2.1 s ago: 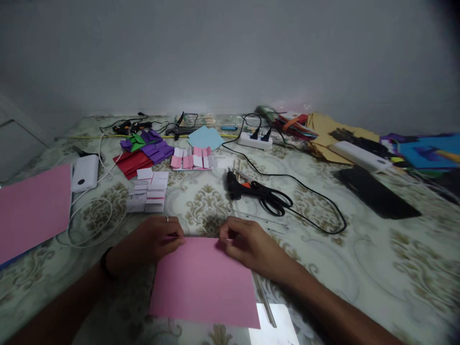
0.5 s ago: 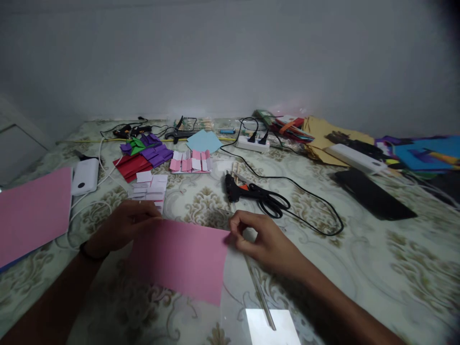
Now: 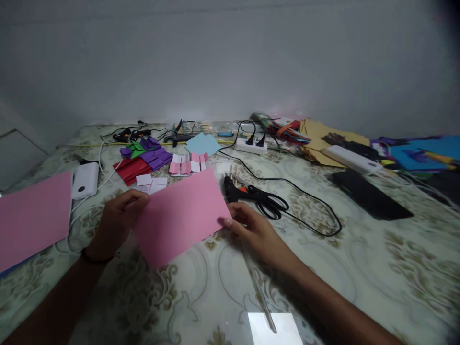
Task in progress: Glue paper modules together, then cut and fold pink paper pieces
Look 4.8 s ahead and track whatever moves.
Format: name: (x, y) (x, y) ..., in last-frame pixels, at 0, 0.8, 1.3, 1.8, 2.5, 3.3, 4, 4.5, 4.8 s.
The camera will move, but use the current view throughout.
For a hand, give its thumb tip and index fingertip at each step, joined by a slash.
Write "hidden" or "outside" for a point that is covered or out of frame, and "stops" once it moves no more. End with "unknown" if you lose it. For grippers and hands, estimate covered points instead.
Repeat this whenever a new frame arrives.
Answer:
pink paper sheet: (181, 217) (180, 229) (178, 287) (199, 284) (212, 295) (206, 304) (206, 304) (208, 303) (206, 307)
left hand: (148, 198)/(148, 205) (152, 208)/(164, 215) (180, 241)/(190, 226) (176, 235)/(172, 239) (164, 241)/(175, 226) (167, 257)/(184, 234) (169, 256)/(183, 233) (167, 263)/(181, 239) (168, 263)/(182, 238)
right hand: (222, 218)/(222, 214) (225, 220)/(231, 230) (212, 243)/(216, 256) (222, 228)/(223, 243) (226, 232)/(230, 243) (231, 242)/(241, 258) (230, 244)/(243, 259) (231, 250)/(245, 267) (237, 258)/(251, 275)

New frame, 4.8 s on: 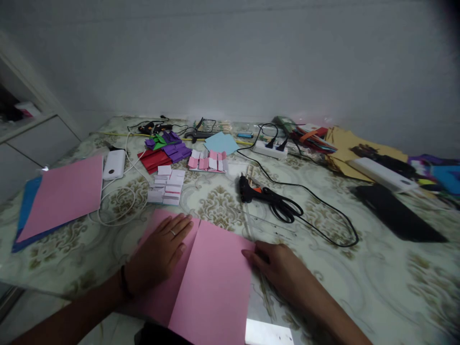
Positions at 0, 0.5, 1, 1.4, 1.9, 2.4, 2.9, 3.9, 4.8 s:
pink paper sheet: (213, 286) (218, 286) (224, 285) (226, 288) (230, 278) (234, 281) (236, 283) (282, 250) (232, 275)
pink paper half-sheet: hidden hidden hidden hidden (166, 258) (166, 259) (165, 261) (171, 273) (57, 196)
left hand: (182, 244)/(196, 225) (182, 247)/(195, 226) (183, 258)/(195, 234) (183, 256)/(196, 232) (185, 274)/(199, 246) (185, 274)/(199, 245) (186, 284)/(197, 250) (162, 317)/(189, 299) (57, 189)/(37, 178)
right hand: (246, 250)/(258, 267) (241, 262)/(250, 280) (246, 276)/(258, 296) (246, 286)/(262, 310) (250, 292)/(267, 318) (254, 299)/(273, 324) (253, 313)/(275, 343) (299, 303)/(298, 305) (263, 269)/(253, 273)

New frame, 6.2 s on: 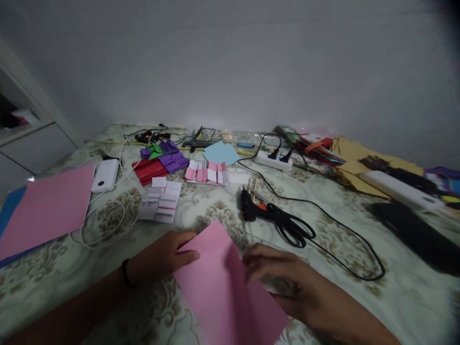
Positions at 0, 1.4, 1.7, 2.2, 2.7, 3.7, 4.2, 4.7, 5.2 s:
pink paper sheet: (226, 287) (222, 291) (222, 295) (230, 303) (228, 281) (231, 304) (231, 302) (230, 301) (228, 298)
left hand: (199, 255)/(198, 256) (211, 263)/(207, 285) (212, 277)/(194, 293) (216, 292)/(198, 316) (211, 267)/(195, 299) (204, 260)/(208, 262) (203, 260)/(209, 257) (204, 259)/(210, 254) (201, 255)/(208, 247)
right hand: (251, 287)/(248, 293) (233, 259)/(252, 282) (230, 260)/(255, 285) (231, 259)/(248, 279) (238, 248)/(235, 248) (230, 262)/(226, 267) (229, 260)/(227, 264) (227, 261)/(227, 265) (235, 246)/(239, 267)

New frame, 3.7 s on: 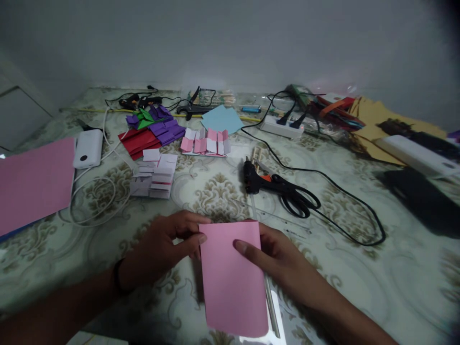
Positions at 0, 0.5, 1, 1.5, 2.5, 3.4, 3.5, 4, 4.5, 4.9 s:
pink paper sheet: (232, 278) (232, 276) (231, 275) (229, 272) (228, 277) (227, 278) (227, 279) (225, 278) (224, 276) (221, 269)
left hand: (203, 236)/(208, 238) (202, 236)/(208, 232) (202, 235)/(209, 230) (200, 231)/(207, 223) (200, 229)/(206, 220) (200, 229)/(206, 222) (200, 229)/(206, 222) (200, 229)/(206, 223) (198, 228)/(206, 222) (196, 223)/(203, 217)
right hand: (232, 238)/(227, 241) (230, 236)/(227, 238) (229, 237)/(227, 240) (238, 221)/(240, 241) (241, 221)/(248, 241) (243, 220)/(247, 239) (243, 221)/(246, 237) (243, 219)/(248, 241) (236, 224)/(240, 245) (234, 227)/(231, 244)

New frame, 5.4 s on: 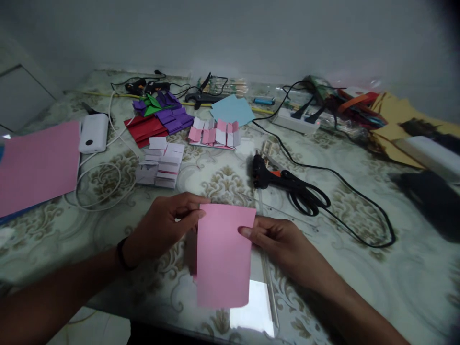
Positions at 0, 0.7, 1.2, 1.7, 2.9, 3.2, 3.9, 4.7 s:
pink paper sheet: (225, 255) (229, 240) (230, 236) (231, 229) (232, 221) (228, 215) (228, 215) (227, 204)
left hand: (202, 213)/(208, 204) (210, 226)/(199, 238) (208, 220)/(197, 235) (210, 231)/(199, 242) (211, 232)/(202, 242) (209, 225)/(198, 237) (208, 221)/(195, 233) (211, 218)/(200, 224)
right hand: (236, 225)/(236, 241) (243, 218)/(245, 237) (241, 220)/(247, 239) (245, 217)/(253, 237) (246, 218)/(253, 239) (245, 219)/(251, 245) (240, 224)/(254, 259) (239, 228)/(250, 259)

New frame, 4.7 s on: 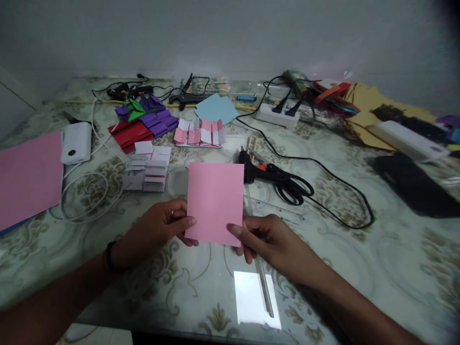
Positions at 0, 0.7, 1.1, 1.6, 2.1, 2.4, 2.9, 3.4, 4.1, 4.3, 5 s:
pink paper sheet: (215, 203) (208, 193) (209, 205) (230, 233) (222, 254) (217, 255) (225, 279) (218, 301) (194, 241) (206, 262) (215, 237)
left hand: (200, 219)/(191, 226) (197, 212)/(192, 207) (194, 213)/(183, 203) (202, 240)/(180, 245) (195, 232)/(182, 248) (197, 233)/(206, 230) (204, 242)/(213, 228) (208, 248)/(208, 257) (168, 184)/(166, 192) (185, 199)/(180, 209) (194, 223)/(181, 241)
right hand: (226, 226)/(240, 255) (237, 213)/(242, 245) (245, 228)/(224, 218) (257, 207)/(261, 232) (242, 219)/(248, 243) (242, 224)/(241, 243) (228, 234)/(251, 258) (211, 257)/(226, 278) (250, 216)/(240, 215) (239, 243)/(223, 225) (233, 223)/(235, 241)

